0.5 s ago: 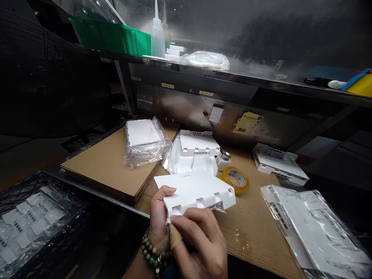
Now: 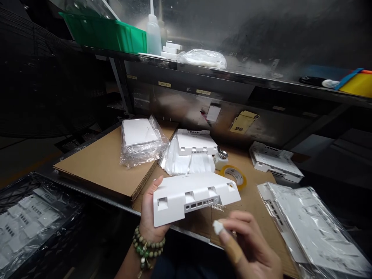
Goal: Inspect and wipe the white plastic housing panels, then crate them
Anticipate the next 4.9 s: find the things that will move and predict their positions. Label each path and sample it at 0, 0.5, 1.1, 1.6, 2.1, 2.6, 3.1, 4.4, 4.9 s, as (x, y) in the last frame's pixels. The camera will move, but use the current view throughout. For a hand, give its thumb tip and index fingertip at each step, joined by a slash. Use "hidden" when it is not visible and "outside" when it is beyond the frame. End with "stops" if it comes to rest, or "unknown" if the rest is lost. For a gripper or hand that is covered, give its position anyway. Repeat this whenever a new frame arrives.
white plastic housing panel: hidden (182, 184) (191, 205) (190, 208) (193, 207) (204, 211) (209, 210) (176, 191) hidden
small white wiping cloth: (218, 227) (194, 264) (253, 204) (251, 204) (279, 217) (266, 213) (271, 234) (235, 206) (249, 189)
right hand: (222, 228)/(221, 228) (197, 254)/(194, 252) (255, 204)/(244, 198) (257, 206)/(248, 201) (281, 219)/(278, 210) (277, 216)/(266, 211) (278, 227)/(264, 220) (236, 210)/(233, 203) (253, 194)/(249, 186)

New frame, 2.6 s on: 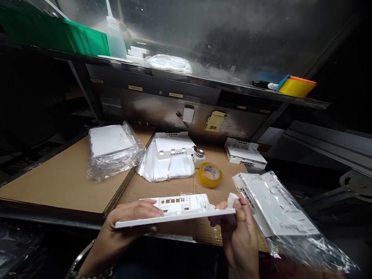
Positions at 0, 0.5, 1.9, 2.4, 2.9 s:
white plastic housing panel: (176, 212) (183, 209) (151, 197) hidden hidden
small white wiping cloth: (232, 201) (237, 219) (208, 200) (216, 183) (216, 182)
left hand: (155, 228)/(159, 226) (148, 189)/(167, 185) (121, 184)/(140, 180) unknown
right hand: (239, 202)/(233, 199) (240, 212)/(232, 207) (209, 204)/(205, 199) (219, 187)/(216, 180) (216, 187)/(213, 181)

